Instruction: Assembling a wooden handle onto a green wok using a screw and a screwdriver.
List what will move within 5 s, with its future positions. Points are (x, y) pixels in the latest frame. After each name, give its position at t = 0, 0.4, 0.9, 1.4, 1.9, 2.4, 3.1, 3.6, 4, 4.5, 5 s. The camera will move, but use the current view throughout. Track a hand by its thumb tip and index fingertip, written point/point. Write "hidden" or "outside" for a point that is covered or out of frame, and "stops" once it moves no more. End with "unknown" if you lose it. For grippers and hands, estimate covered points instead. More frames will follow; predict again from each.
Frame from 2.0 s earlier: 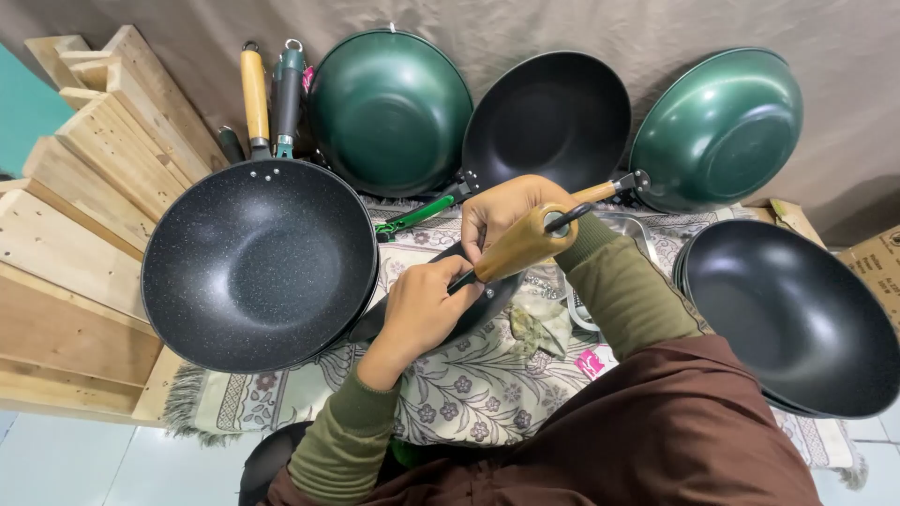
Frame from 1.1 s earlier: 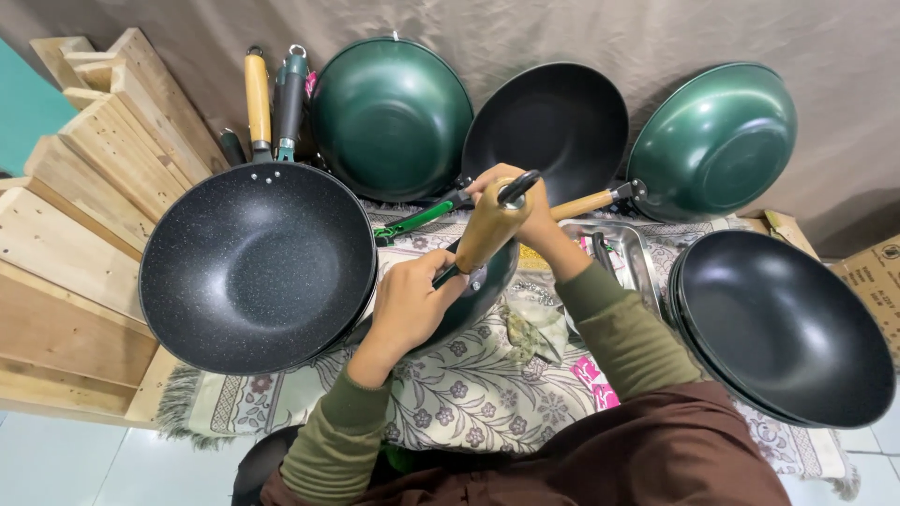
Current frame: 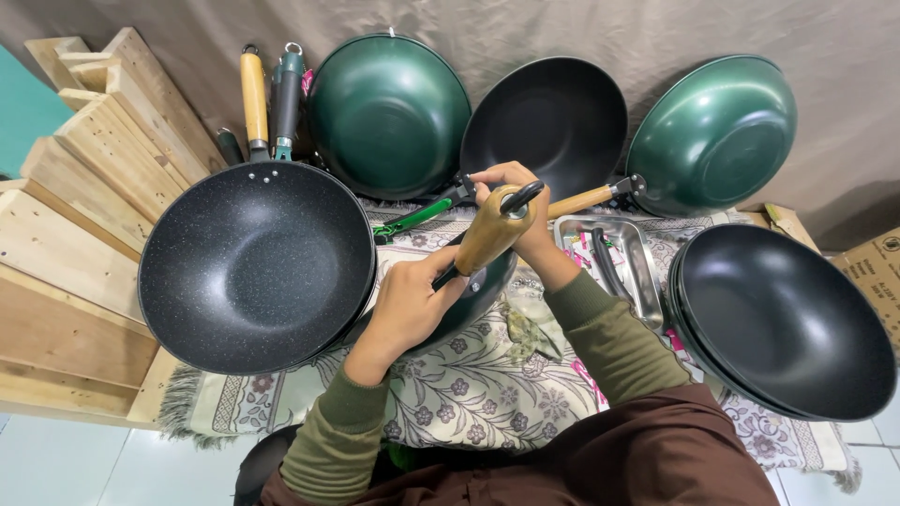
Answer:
green wok with black interior: (450, 295) (449, 295) (444, 293) (440, 296) (434, 303) (431, 300) (431, 297) stops
wooden wok handle: (492, 232) (492, 236) (497, 234) (502, 240) (531, 255) (531, 249) (524, 246) (526, 249) (513, 242) (514, 243) (524, 246)
left hand: (459, 278)/(473, 252) (459, 277)/(474, 256) (460, 280)/(475, 257) (462, 283)/(478, 258) (474, 292)/(463, 265) (473, 292)/(464, 266) (470, 288)/(457, 265) stops
right hand: (476, 185)/(473, 176) (476, 188)/(473, 178) (476, 182)/(470, 173) (466, 222)/(462, 216) (481, 271)/(474, 274) (480, 272)/(475, 274) (470, 279)/(469, 275) (477, 281)/(466, 281) (467, 238)/(456, 231) (469, 258)/(458, 258) (474, 266)/(467, 269)

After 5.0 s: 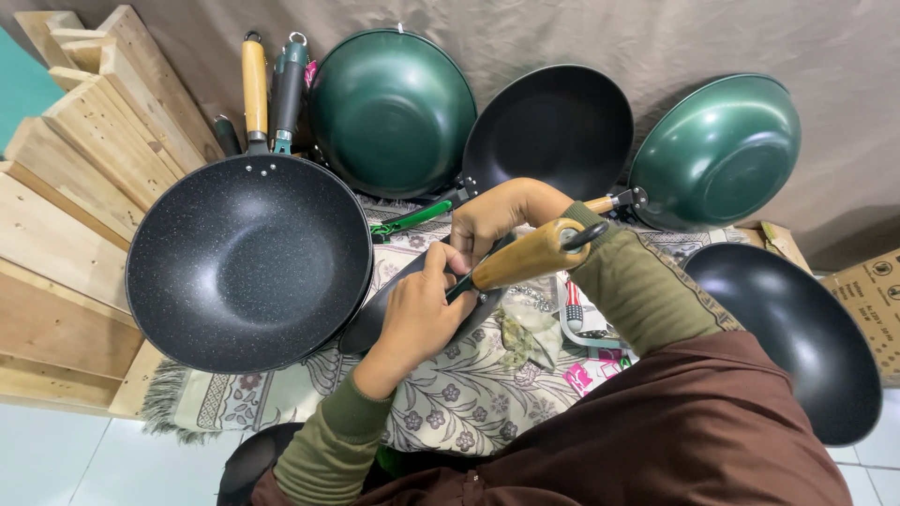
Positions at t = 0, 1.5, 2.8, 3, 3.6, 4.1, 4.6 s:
green wok with black interior: (427, 297) (431, 295) (446, 270) stops
wooden wok handle: (526, 256) (519, 247) (483, 224) (482, 223) (484, 224) stops
left hand: (467, 294)/(455, 272) (466, 292)/(455, 277) (454, 271)/(462, 275) stops
right hand: (473, 271)/(465, 274) (490, 268)/(445, 261) (527, 291)/(519, 287) (529, 297)/(523, 291) (532, 291)/(532, 289) (531, 288)/(531, 287) (526, 280)/(533, 276)

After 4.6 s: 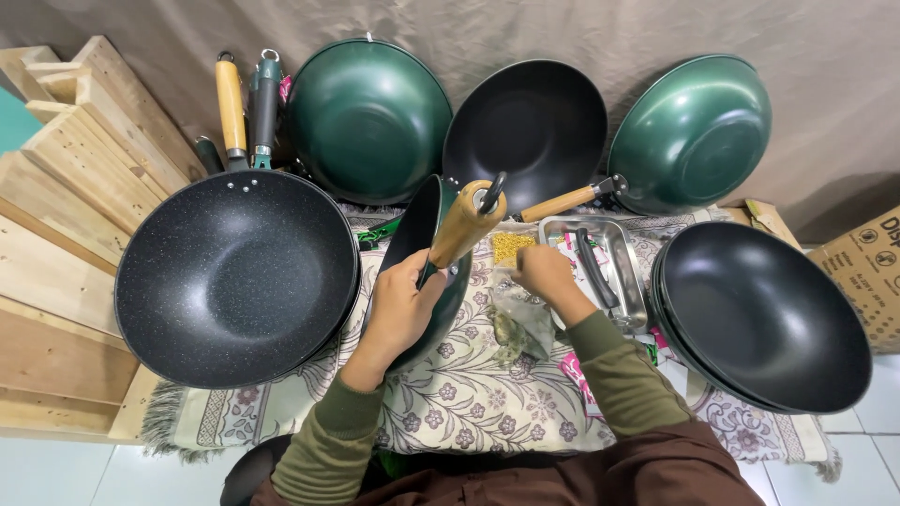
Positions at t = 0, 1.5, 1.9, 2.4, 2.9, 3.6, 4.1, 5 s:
right hand: (514, 276)/(520, 272) (471, 250)/(472, 256) (464, 252)/(464, 254) (462, 256)/(459, 256) (471, 250)/(471, 250) (473, 260)/(463, 255) (465, 257)/(459, 252) (468, 256)/(469, 251)

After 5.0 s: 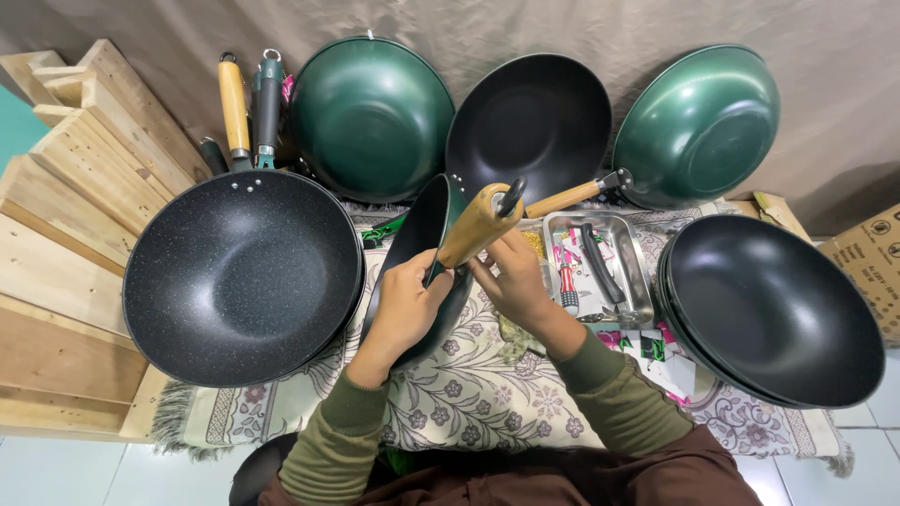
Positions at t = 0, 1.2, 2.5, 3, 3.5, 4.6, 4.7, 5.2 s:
wooden wok handle: (478, 226) (482, 226) (481, 227) (485, 229) (484, 229) (492, 225) (497, 227) (516, 214)
left hand: (443, 272)/(457, 266) (446, 273)/(451, 242) (447, 272)/(452, 241) (448, 274)/(453, 240) (447, 273)/(453, 241) (457, 273)/(454, 255) (457, 274)/(452, 255) (447, 283)/(452, 270)
right hand: (470, 251)/(471, 247) (474, 249)/(470, 246) (474, 252)/(469, 249) (471, 257)/(478, 256) (470, 255)/(468, 243) (462, 254)/(446, 236) (462, 254)/(445, 234) (476, 244)/(463, 234)

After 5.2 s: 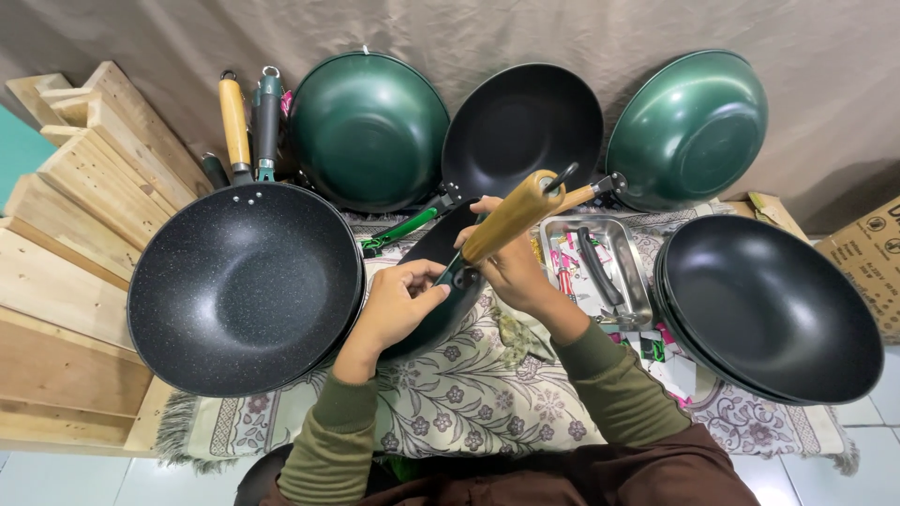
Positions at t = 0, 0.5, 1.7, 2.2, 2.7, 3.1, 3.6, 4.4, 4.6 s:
wooden wok handle: (509, 219) (512, 200) (453, 163) (462, 168) (465, 169) (465, 171) (489, 188) (507, 196) (510, 202)
left hand: (444, 288)/(449, 275) (445, 268)/(449, 273) (416, 253)/(426, 260) (421, 257)/(430, 261) (422, 258)/(430, 263) (422, 259)/(429, 265) (432, 263)/(437, 272) (440, 271)/(445, 278) (442, 271)/(448, 279)
right hand: (471, 249)/(458, 240) (477, 238)/(475, 212) (525, 288)/(523, 287) (530, 276)/(530, 279) (524, 279)/(525, 282) (521, 282)/(523, 285) (505, 215)/(509, 214) (510, 177)/(499, 175) (509, 182)/(498, 180)

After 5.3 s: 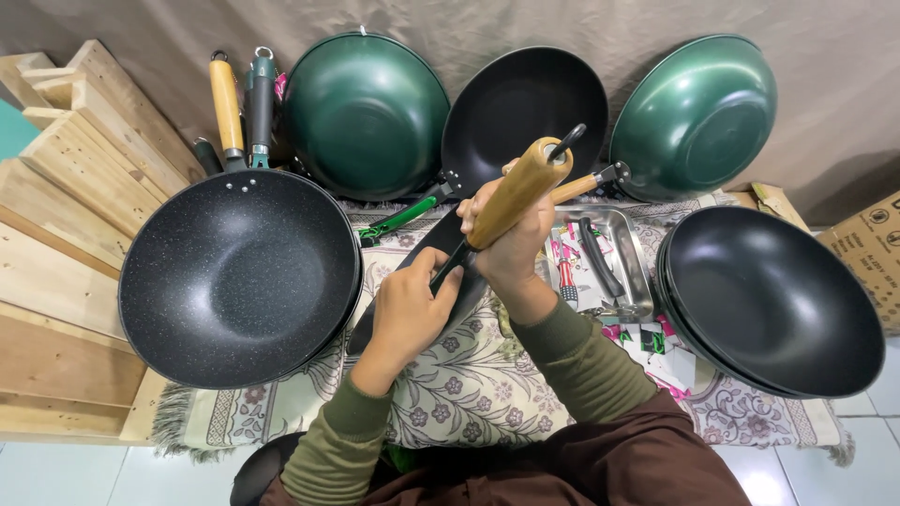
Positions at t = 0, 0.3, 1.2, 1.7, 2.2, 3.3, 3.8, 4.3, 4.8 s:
wooden wok handle: (517, 194) (512, 191) (529, 198) (534, 201) (537, 202) (543, 208) (546, 216) (528, 206) (518, 214)
right hand: (523, 175)/(510, 170) (472, 163)/(476, 164) (454, 260)/(447, 267) (456, 275)/(447, 278) (456, 271)/(456, 274) (452, 264)/(457, 275) (491, 245)/(475, 270) (464, 271)/(454, 258) (459, 283)/(453, 249)

